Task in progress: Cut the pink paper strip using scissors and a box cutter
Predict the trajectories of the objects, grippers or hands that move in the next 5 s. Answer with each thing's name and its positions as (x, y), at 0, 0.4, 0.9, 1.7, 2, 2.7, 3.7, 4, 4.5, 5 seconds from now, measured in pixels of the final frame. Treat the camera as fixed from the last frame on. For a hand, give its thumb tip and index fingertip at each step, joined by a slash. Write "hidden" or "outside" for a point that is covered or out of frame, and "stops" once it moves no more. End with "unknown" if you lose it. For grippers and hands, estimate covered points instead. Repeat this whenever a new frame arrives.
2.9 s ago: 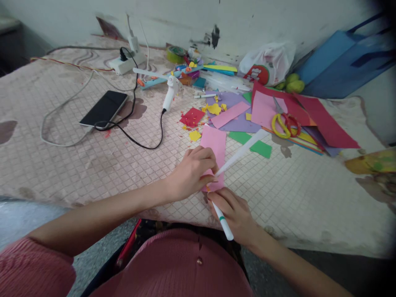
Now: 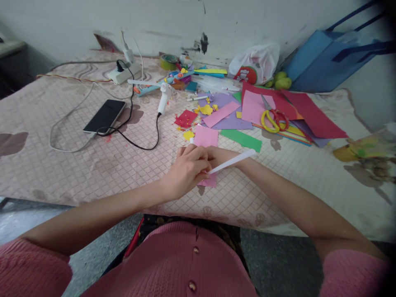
white pen-style cutter: (193, 142) (196, 141) (225, 133) (237, 133) (242, 130) (249, 123) (264, 125) (263, 121) (254, 124) (251, 119)
narrow white strip: (232, 161) (231, 160) (213, 149) (178, 113) (186, 117) (190, 117) hidden hidden hidden hidden
left hand: (209, 174)/(209, 174) (208, 173)/(209, 174) (207, 172)/(205, 170) (196, 127)/(194, 125) (199, 122)/(198, 123) (203, 121)/(201, 124) (215, 87)/(213, 81) (196, 109)/(196, 107) (195, 125)/(202, 125) (202, 119)/(202, 118)
right hand: (196, 167)/(198, 165) (198, 170)/(199, 167) (216, 142)/(215, 147) (229, 134)/(227, 133) (237, 133)/(232, 132) (244, 128)/(238, 126) (252, 127)/(245, 125) (261, 122)/(247, 122) (253, 125)/(241, 126) (246, 122)/(240, 124)

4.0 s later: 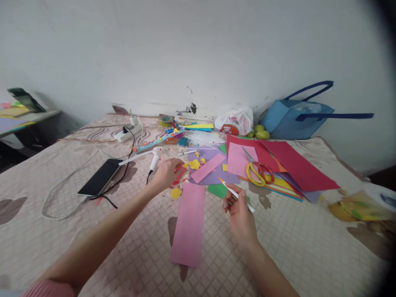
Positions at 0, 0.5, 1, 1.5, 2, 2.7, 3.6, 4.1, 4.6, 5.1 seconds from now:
white pen-style cutter: (237, 196) (232, 197) (226, 195) (221, 190) (212, 196) (212, 193) (205, 185) (194, 155) stops
left hand: (184, 168)/(185, 166) (184, 181)/(190, 182) (188, 180)/(189, 178) (188, 181)/(189, 177) (186, 180)/(187, 179) (187, 180)/(187, 179) (189, 185)/(185, 183) (180, 179)/(178, 174) (183, 190)/(184, 189) (182, 199)/(186, 192)
right hand: (239, 191)/(228, 186) (233, 191)/(224, 189) (225, 190)/(220, 190) (219, 186)/(213, 188) (209, 194)/(204, 191) (211, 190)/(206, 189) (210, 184)/(210, 185) (201, 149)/(199, 147) (209, 190)/(207, 189) (201, 192)/(203, 191)

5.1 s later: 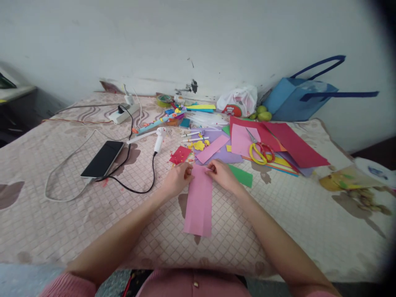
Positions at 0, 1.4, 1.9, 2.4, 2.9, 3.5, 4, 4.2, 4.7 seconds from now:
wide pink paper strip: (199, 198) (187, 189) (194, 178) (202, 164) (198, 153) (203, 164) (202, 163) stops
left hand: (190, 178)/(193, 172) (196, 175)/(189, 178) (191, 177)/(184, 181) (184, 160)/(181, 160) (206, 167)/(205, 168) (205, 176)/(203, 175) (207, 180)/(204, 174) (207, 179)/(205, 173) (203, 175)/(201, 173)
right hand: (207, 172)/(209, 171) (208, 173)/(210, 175) (217, 167)/(219, 171) (225, 162)/(227, 165) (214, 168)/(214, 165) (213, 170)/(216, 174) (210, 174)/(212, 164) (210, 174)/(213, 161) (236, 157)/(235, 157)

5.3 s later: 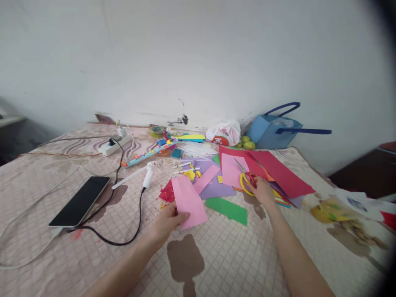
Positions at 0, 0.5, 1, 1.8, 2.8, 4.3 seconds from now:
wide pink paper strip: (188, 201) (188, 200) (187, 198) (188, 202) (188, 200) (194, 209)
scissors with red and yellow handles: (247, 180) (247, 179) (217, 217) (217, 212) (219, 211) (231, 223)
left hand: (192, 215)/(190, 213) (192, 214)/(191, 210) (190, 212)/(190, 205) (194, 216)/(193, 208) (194, 215)/(193, 207) (202, 226)/(201, 216)
right hand: (246, 181)/(252, 182) (243, 183)/(239, 183) (221, 214)/(208, 220) (203, 220)/(209, 213) (205, 218)/(210, 212) (214, 228)/(220, 225)

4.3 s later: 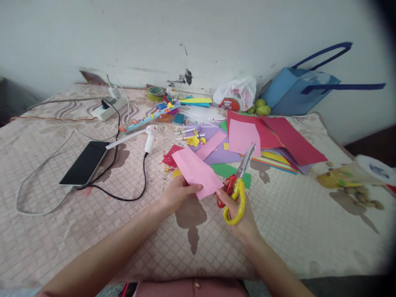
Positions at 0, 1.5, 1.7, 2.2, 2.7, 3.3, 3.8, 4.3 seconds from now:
wide pink paper strip: (197, 172) (207, 172) (201, 172) (207, 171) (211, 175) (202, 175) (191, 199) (194, 194)
scissors with red and yellow handles: (237, 186) (242, 157) (233, 165) (239, 162) (244, 161) (249, 160) (229, 171) (231, 170)
left hand: (206, 187)/(204, 179) (188, 207)/(185, 212) (183, 210)/(183, 214) (178, 192)/(177, 174) (182, 160)/(185, 149) (213, 165)/(208, 164) (202, 181)/(197, 184) (192, 195)/(195, 178)
right hand: (218, 189)/(224, 187) (232, 164)/(238, 160) (229, 168)/(232, 162) (231, 167)/(237, 160) (235, 167)/(241, 161) (236, 167)/(240, 162) (219, 184)/(223, 174) (222, 181)/(226, 172)

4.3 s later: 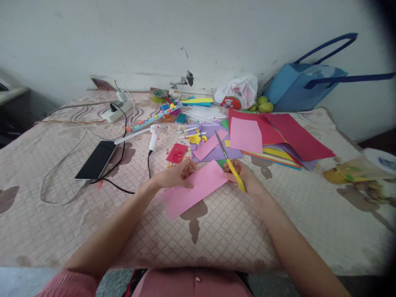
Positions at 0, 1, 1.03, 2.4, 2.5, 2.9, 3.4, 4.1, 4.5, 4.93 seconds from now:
wide pink paper strip: (195, 188) (194, 177) (194, 177) (192, 190) (192, 190) (192, 191) (192, 185) (192, 189) stops
scissors with red and yellow handles: (231, 165) (228, 166) (228, 166) (230, 168) (231, 168) (230, 167) (244, 161) (232, 167) stops
left hand: (193, 188)/(196, 173) (173, 153)/(175, 154) (174, 153)/(175, 155) (209, 175)/(207, 176) (209, 175)/(207, 175) (208, 176)/(205, 175) (202, 166)/(197, 168) (204, 167)/(203, 168) (203, 167)/(202, 168) (200, 165)/(199, 166)
right hand: (222, 175)/(226, 167) (222, 178)/(225, 169) (222, 178)/(225, 169) (217, 179)/(220, 175) (217, 179)/(220, 175) (218, 178)/(220, 173) (226, 167)/(233, 163) (216, 175)/(222, 167) stops

